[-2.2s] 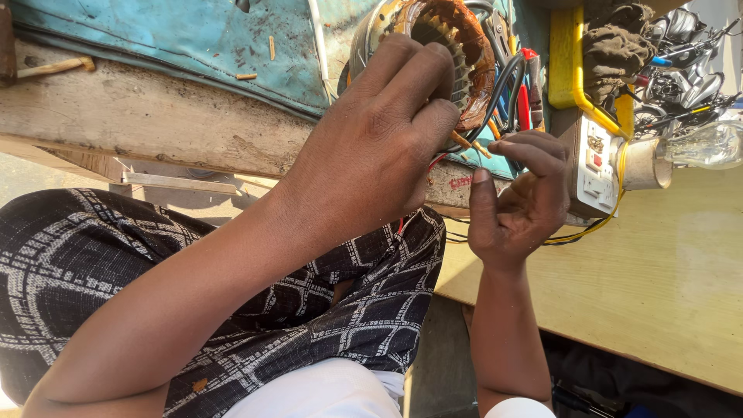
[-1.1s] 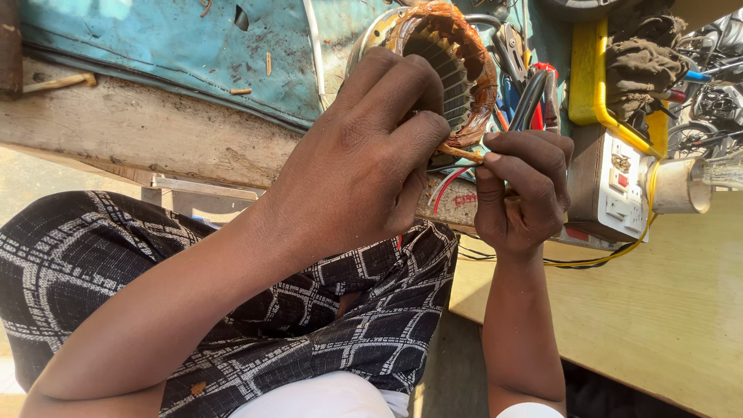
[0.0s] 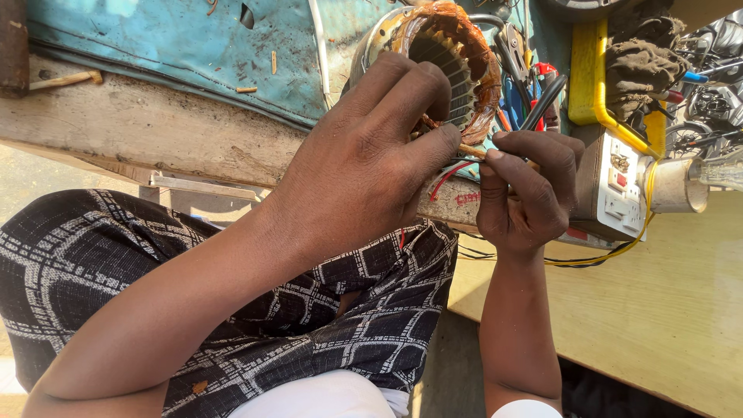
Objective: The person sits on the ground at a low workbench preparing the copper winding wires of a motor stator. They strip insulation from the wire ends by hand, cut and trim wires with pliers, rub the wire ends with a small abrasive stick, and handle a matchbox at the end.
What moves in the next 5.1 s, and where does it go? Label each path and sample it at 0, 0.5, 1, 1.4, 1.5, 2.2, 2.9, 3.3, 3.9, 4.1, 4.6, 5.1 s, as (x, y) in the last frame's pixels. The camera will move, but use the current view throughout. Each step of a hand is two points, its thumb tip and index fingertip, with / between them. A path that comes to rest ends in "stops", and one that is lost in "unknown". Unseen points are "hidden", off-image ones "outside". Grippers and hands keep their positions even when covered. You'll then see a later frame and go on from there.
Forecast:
cream insulation sleeve: hidden hidden hidden hidden hidden (415, 202) (409, 217) (451, 219) (495, 214) (488, 215) (474, 216) (464, 206)
short red wire piece: hidden hidden hidden hidden hidden (408, 243) hidden hidden (538, 228) (529, 232) (525, 238) (516, 227)
left hand: (432, 174)/(447, 137) (426, 175)/(427, 146) (426, 169)/(436, 136) (428, 163)/(430, 141) (425, 159)/(432, 140) (424, 124)/(433, 98) (435, 171)/(449, 151) (434, 190)/(458, 163) (436, 219)/(471, 185) (436, 220)/(470, 187) (420, 224)/(455, 193) (410, 213)/(454, 186)
right hand: (482, 159)/(492, 157) (473, 148)/(483, 144) (462, 154)/(476, 141) (454, 137)/(464, 133) (459, 135)/(467, 125) (468, 256)/(474, 248) (394, 208)/(406, 198) (461, 233)/(464, 224) (511, 248)/(527, 208) (485, 223)/(504, 207) (492, 220)/(498, 215) (467, 214)/(482, 203)

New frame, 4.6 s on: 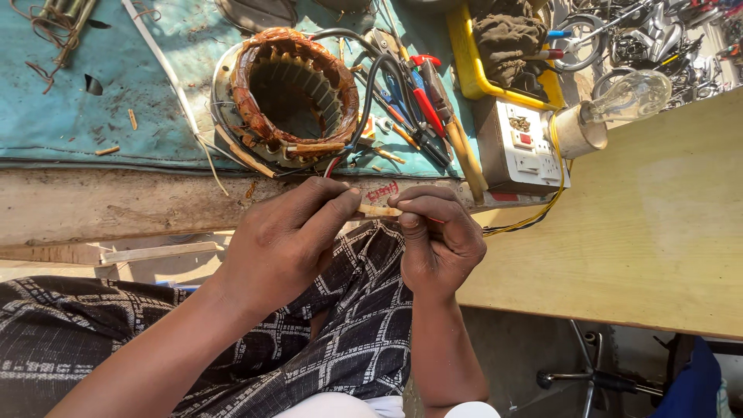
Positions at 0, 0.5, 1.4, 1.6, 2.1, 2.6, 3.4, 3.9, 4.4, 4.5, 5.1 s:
cream insulation sleeve: (378, 210) (365, 203) (354, 190) (351, 184) (365, 183) (367, 179) (371, 177) (372, 180) (375, 164) (376, 164) (370, 172)
short red wire piece: (427, 217) (414, 209) (402, 211) (388, 218) (402, 196) (403, 193) (402, 197) (406, 192) (420, 156) (421, 155) (406, 142)
left hand: (338, 231)/(355, 194) (325, 223)/(350, 188) (322, 206)/(339, 183) (324, 204)/(340, 179) (322, 199)/(341, 171) (324, 202)/(339, 164) (334, 202)/(341, 157) (334, 209)/(340, 166) (327, 203)/(336, 155) (327, 205)/(337, 157) (326, 210)/(335, 168)
right hand: (401, 208)/(407, 203) (376, 210)/(388, 196) (357, 184)/(372, 184) (358, 179)/(369, 180) (374, 188)/(379, 171) (369, 194)/(377, 167) (354, 180)/(372, 167) (358, 175)/(371, 169) (397, 162)/(382, 158) (398, 161)/(383, 158) (391, 166)/(371, 168)

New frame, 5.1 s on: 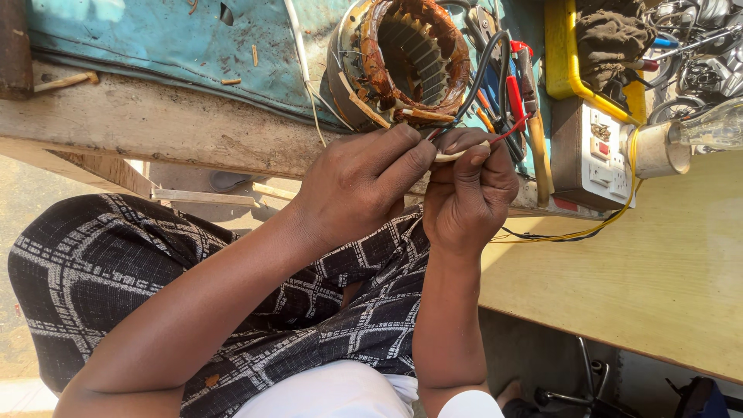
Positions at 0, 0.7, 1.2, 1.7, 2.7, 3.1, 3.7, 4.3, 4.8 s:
cream insulation sleeve: (460, 153) (471, 153) (496, 167) (500, 174) (487, 131) stops
short red wire piece: (513, 128) (523, 172) (536, 180) (456, 161) (457, 173) (452, 185) (455, 182) (459, 184) (445, 174)
left hand: (404, 184)/(429, 143) (406, 172)/(433, 134) (408, 181)/(432, 142) (408, 185)/(433, 146) (404, 178)/(428, 153) (413, 188)/(423, 163) (415, 187)/(429, 159) (412, 191)/(439, 160) (417, 186)/(431, 158)
right hand: (483, 151)/(458, 149) (460, 157)/(459, 143) (488, 167)/(487, 158) (498, 173)/(496, 171) (469, 169)/(481, 164) (461, 188)/(473, 191) (462, 189)/(467, 177) (471, 191)/(473, 177) (446, 168)/(450, 164)

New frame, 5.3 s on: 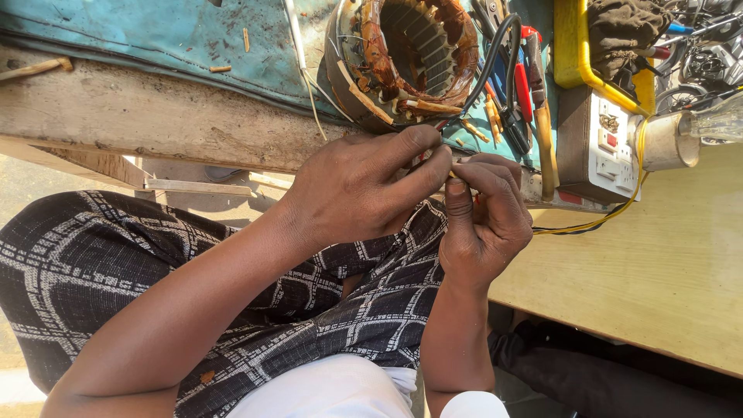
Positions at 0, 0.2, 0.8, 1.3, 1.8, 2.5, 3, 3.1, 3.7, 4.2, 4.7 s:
red-handled wire cutters: (521, 77) (521, 77) (521, 77) (521, 77) (529, 68) outside (678, 195) (564, 237) (440, 230) (434, 231) (430, 233)
short red wire piece: (452, 173) (446, 177) (453, 197) (453, 194) (457, 195) (457, 192) (466, 174) (467, 169) (477, 161) (470, 163) (465, 157)
left hand: (422, 190)/(442, 153) (423, 188)/(438, 154) (403, 209)/(436, 171) (393, 197)/(424, 172) (395, 204)/(433, 175) (399, 201)/(433, 176) (401, 185)/(425, 162) (403, 174)/(422, 152) (422, 163)/(423, 145) (414, 162)/(421, 147) (412, 159)/(415, 144)
right hand: (445, 176)/(455, 166) (443, 181)/(452, 171) (442, 196)/(461, 180) (514, 95)/(555, 33) (510, 93)/(516, 33) (576, 5)/outside (582, 213)/(645, 151) (488, 260)/(531, 204) (415, 243)/(422, 199) (407, 238)/(416, 199) (403, 238)/(410, 202)

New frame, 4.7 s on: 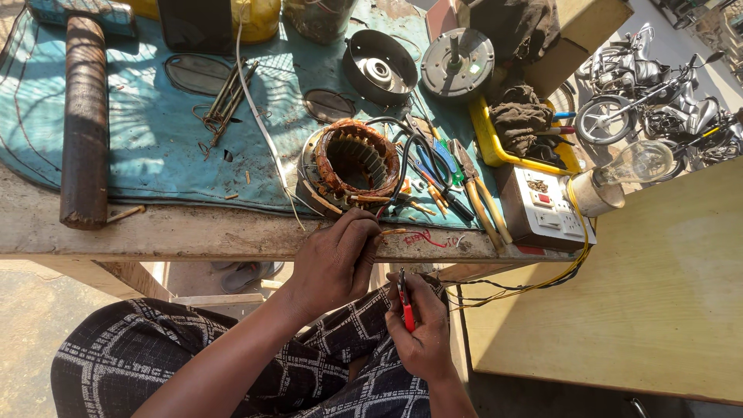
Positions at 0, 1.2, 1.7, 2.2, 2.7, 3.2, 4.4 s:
red-handled wire cutters: (405, 300) (341, 147) hidden hidden hidden hidden (409, 276)
short red wire piece: (416, 233) hidden hidden hidden hidden hidden (401, 225)
left hand: (377, 241)/(375, 230) (369, 223)/(370, 213) (356, 222)/(360, 199) (352, 221)/(354, 205) (354, 221)/(350, 210) (356, 236)/(356, 216) (373, 238)/(375, 226)
right hand: (391, 312)/(391, 278) (355, 173)/(317, 41) unknown

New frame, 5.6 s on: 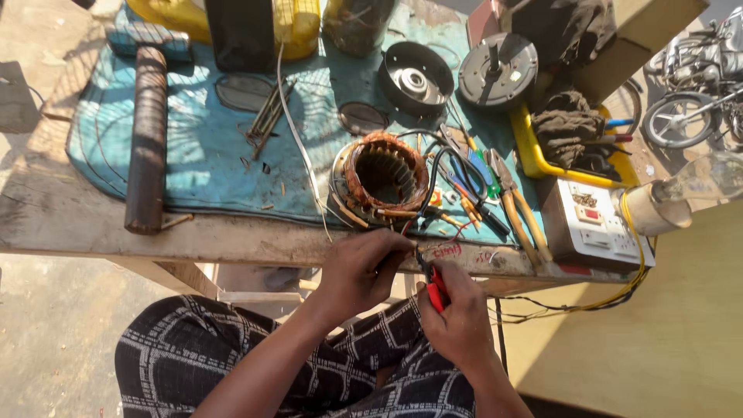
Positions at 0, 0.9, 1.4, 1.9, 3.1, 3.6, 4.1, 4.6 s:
red-handled wire cutters: (432, 282) hidden hidden (442, 260) (482, 291) (478, 239) (478, 215) (478, 215)
left hand: (405, 252)/(409, 245) (410, 216)/(416, 199) (416, 218)/(428, 203) (423, 253)/(419, 239) (300, 181)/(286, 170) (392, 276)/(404, 254) (396, 282)/(413, 250) (398, 269)/(406, 244)

